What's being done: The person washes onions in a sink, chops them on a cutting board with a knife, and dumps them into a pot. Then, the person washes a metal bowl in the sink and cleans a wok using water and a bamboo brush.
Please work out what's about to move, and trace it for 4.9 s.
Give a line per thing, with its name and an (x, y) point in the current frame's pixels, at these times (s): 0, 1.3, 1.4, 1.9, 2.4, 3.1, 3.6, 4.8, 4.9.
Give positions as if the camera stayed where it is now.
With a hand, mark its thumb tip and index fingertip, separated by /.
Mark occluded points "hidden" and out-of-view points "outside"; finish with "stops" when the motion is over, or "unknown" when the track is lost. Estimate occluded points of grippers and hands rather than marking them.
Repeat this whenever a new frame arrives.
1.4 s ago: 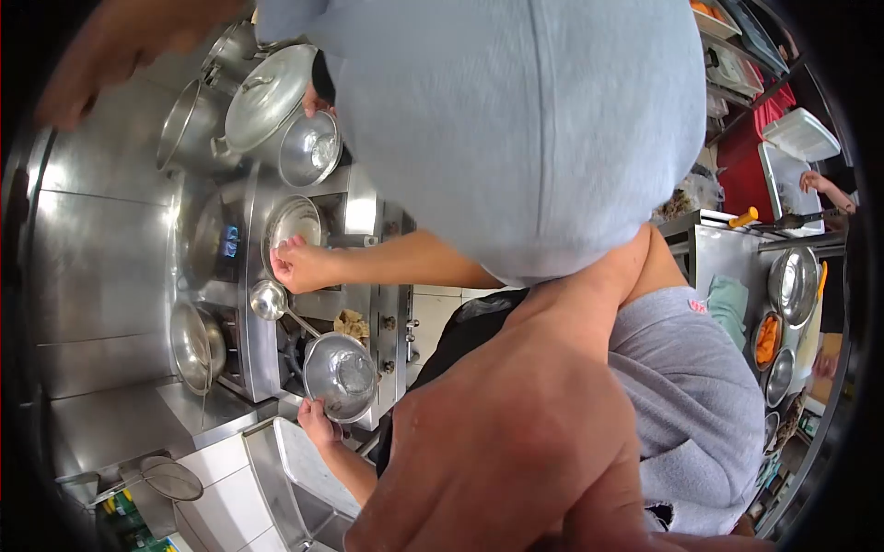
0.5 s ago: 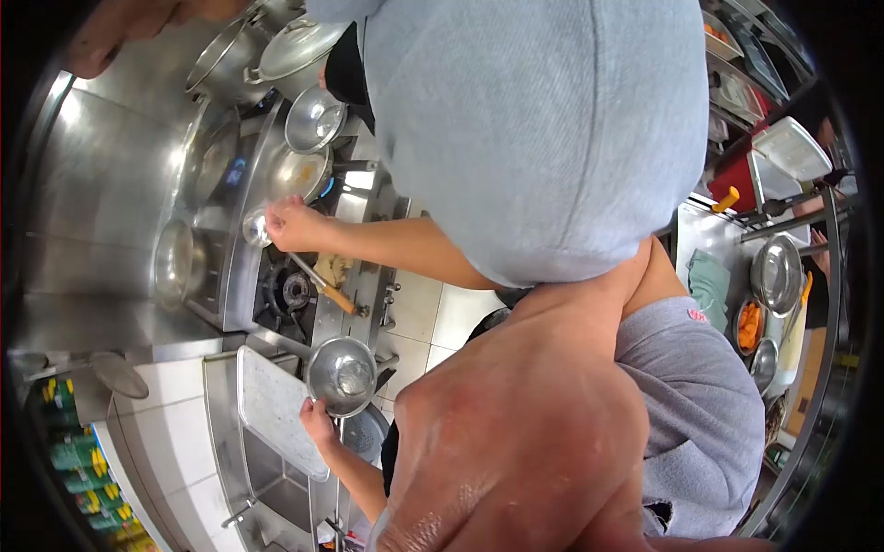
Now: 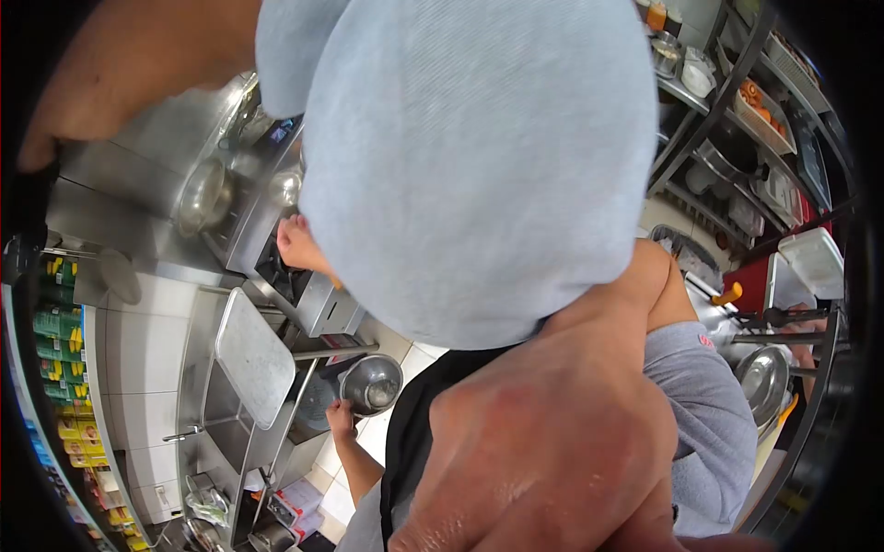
stainless steel bowl: (370, 384) (363, 391) (365, 392) (344, 442) (275, 445) outside outside (208, 500) (207, 491)
left hand: (350, 400)/(349, 405) (351, 414)/(350, 419) (352, 415)/(351, 420) (332, 461)/(334, 464) (259, 457)/(258, 458) outside outside (203, 507)/(202, 507) (200, 497)/(200, 498)
right hand: outside outside outside (324, 384)/(318, 382) (379, 373)/(379, 368) (244, 435)/(245, 437) (256, 447)/(255, 441) (196, 461)/(198, 461) (188, 464)/(191, 464)

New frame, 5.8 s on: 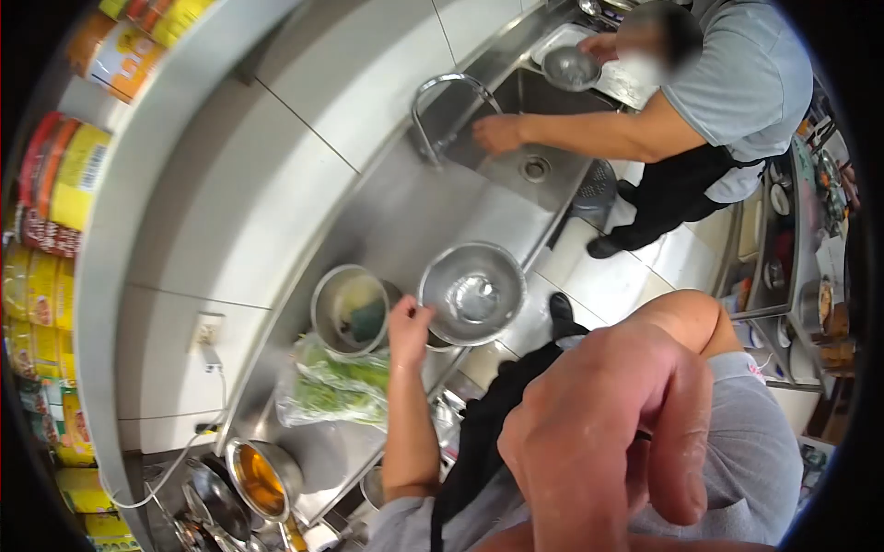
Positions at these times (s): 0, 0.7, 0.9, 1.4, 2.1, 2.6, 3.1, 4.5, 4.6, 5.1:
stainless steel bowl: (471, 293) (440, 323) (455, 334) (442, 341) (412, 364) (407, 365) (418, 353) (411, 351) (413, 352) (421, 353)
left hand: (430, 307)/(421, 316) (414, 356)/(405, 364) (418, 354)/(409, 363) (408, 360)/(399, 368) (381, 387)/(376, 396) (376, 392)/(374, 390) (387, 374)/(381, 383) (380, 376)/(378, 382) (382, 375)/(380, 382) (388, 376)/(380, 387)

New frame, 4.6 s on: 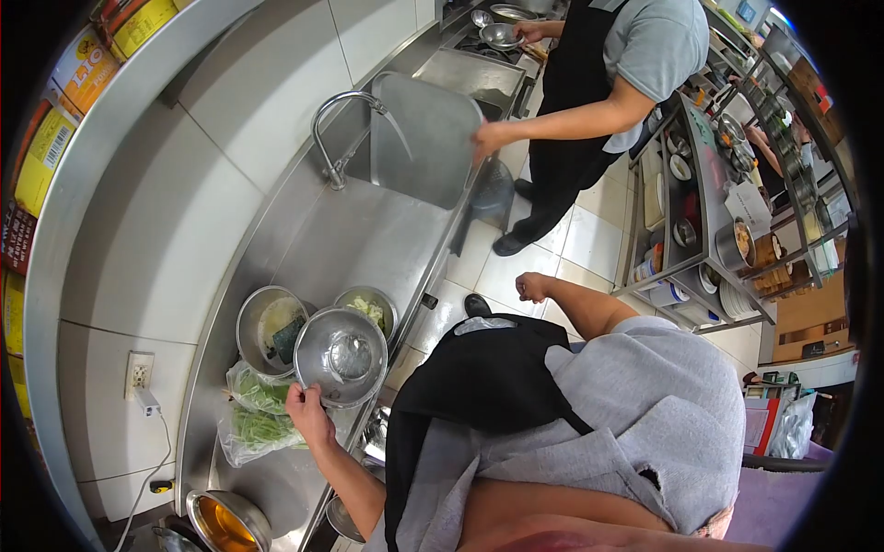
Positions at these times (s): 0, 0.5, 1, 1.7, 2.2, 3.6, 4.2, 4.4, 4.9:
stainless steel bowl: (340, 356) (348, 357) (354, 348) (365, 233) (382, 278) (394, 140) (445, 150) (472, 122) (482, 129)
left hand: (315, 385)/(315, 391) (322, 385)/(316, 398) (322, 371)/(317, 381) (334, 251)/(336, 259) (354, 300)/(352, 314) (390, 132)/(386, 124) (412, 172)/(406, 163) (395, 139)/(393, 137) (357, 151)/(357, 151)
right hand: (522, 298)/(523, 296) (520, 293)/(519, 294) (539, 124)/(531, 128) (356, 273)/(347, 263) (420, 227)/(410, 232) (443, 165)/(441, 159) (467, 137)/(467, 136) (498, 122)/(488, 103) (509, 139)/(502, 118)

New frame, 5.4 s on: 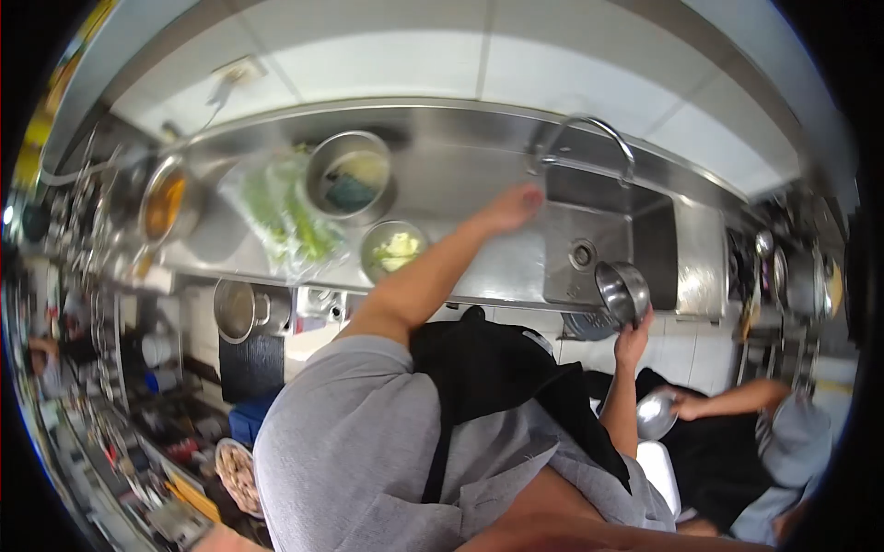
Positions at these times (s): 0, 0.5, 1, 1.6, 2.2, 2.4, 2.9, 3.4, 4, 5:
stainless steel bowl: (622, 293) (401, 260) (290, 403) (239, 442) (204, 421) (176, 441) (157, 460) (146, 457) stops
left hand: (531, 212)/(538, 201) (343, 321)/(341, 298) (288, 429)/(270, 423) (226, 455)/(219, 451) (198, 440)/(196, 440) (176, 458)/(180, 460) (158, 463)/(160, 460) (147, 460)/(154, 456) (166, 453)/(174, 455) (183, 449)/(190, 449)
right hand: (628, 323)/(650, 302) (439, 257)/(428, 223) (310, 379)/(266, 372) (316, 332)/(298, 315) (267, 337)/(262, 327) (216, 332)/(212, 326) (136, 326)/(137, 323) (131, 317)/(133, 315) (117, 319)/(118, 321) (139, 327)/(141, 333)

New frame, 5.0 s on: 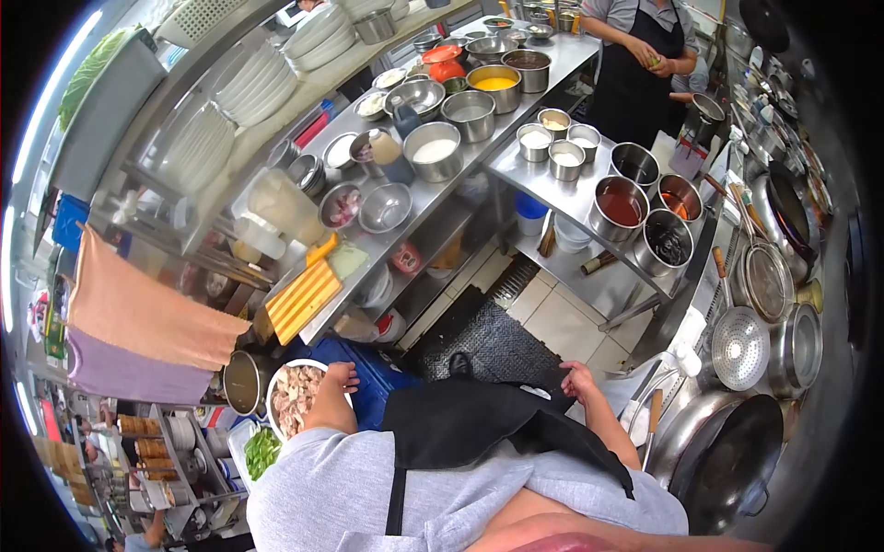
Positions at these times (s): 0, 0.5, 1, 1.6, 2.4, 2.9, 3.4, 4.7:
long metal ladle with wooden handle: (652, 435) (652, 435) (652, 435) (635, 475) outside (800, 378) (803, 360) (729, 508)
folded white cloth: (685, 362) (685, 362) (685, 362) (696, 348) (704, 361) (688, 324) (654, 304) (561, 265)
left hand: (353, 364)/(354, 366) (405, 307)/(403, 310) (452, 277)/(450, 278) (697, 357)/(704, 352) (695, 363)/(712, 356) (698, 328)/(698, 323) (670, 313)/(666, 303) (570, 273)/(565, 273)
right hand: (569, 375)/(561, 364) (558, 412)/(558, 420) (570, 454)/(567, 446) (670, 439)/(650, 442) (712, 511)/(712, 542) (791, 374)/(798, 379) (814, 361)/(812, 363) (700, 501)/(728, 506)

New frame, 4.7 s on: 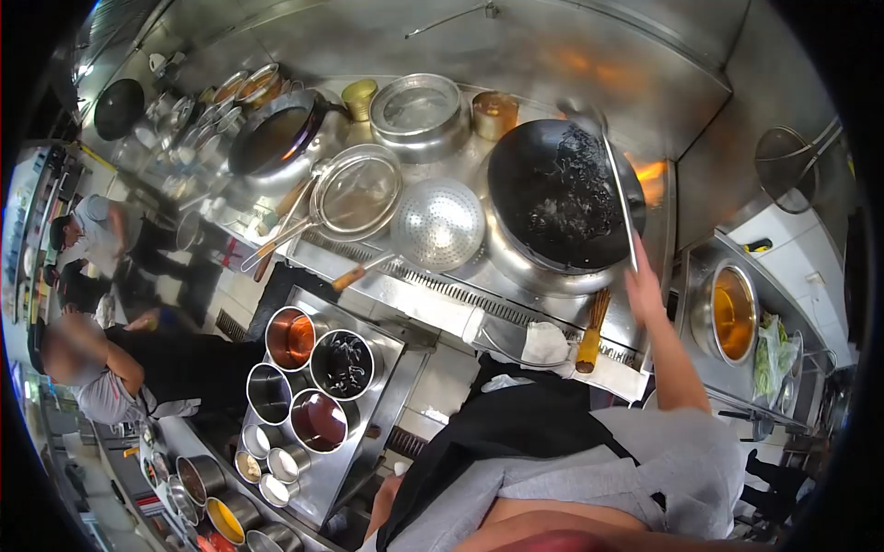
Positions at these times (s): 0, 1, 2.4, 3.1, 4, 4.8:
long metal ladle with wooden handle: (619, 193) (484, 101) (643, 319) stops
folded white cloth: (402, 469) (409, 491) (544, 259) (515, 240) stops
bamboo wok brush: (593, 334) (593, 334) (597, 335) (676, 286) (547, 208) (544, 223)
left hand: (409, 467)/(409, 464) (416, 466)/(414, 464) (542, 244)/(537, 249) (523, 241)/(505, 231) (525, 242)/(498, 242) (525, 241)/(493, 234)
right hand: (631, 275)/(637, 232) (495, 102)/(500, 108) (601, 357)/(600, 337) (678, 320)/(687, 284) (550, 215)/(552, 202) (549, 227)/(549, 217)

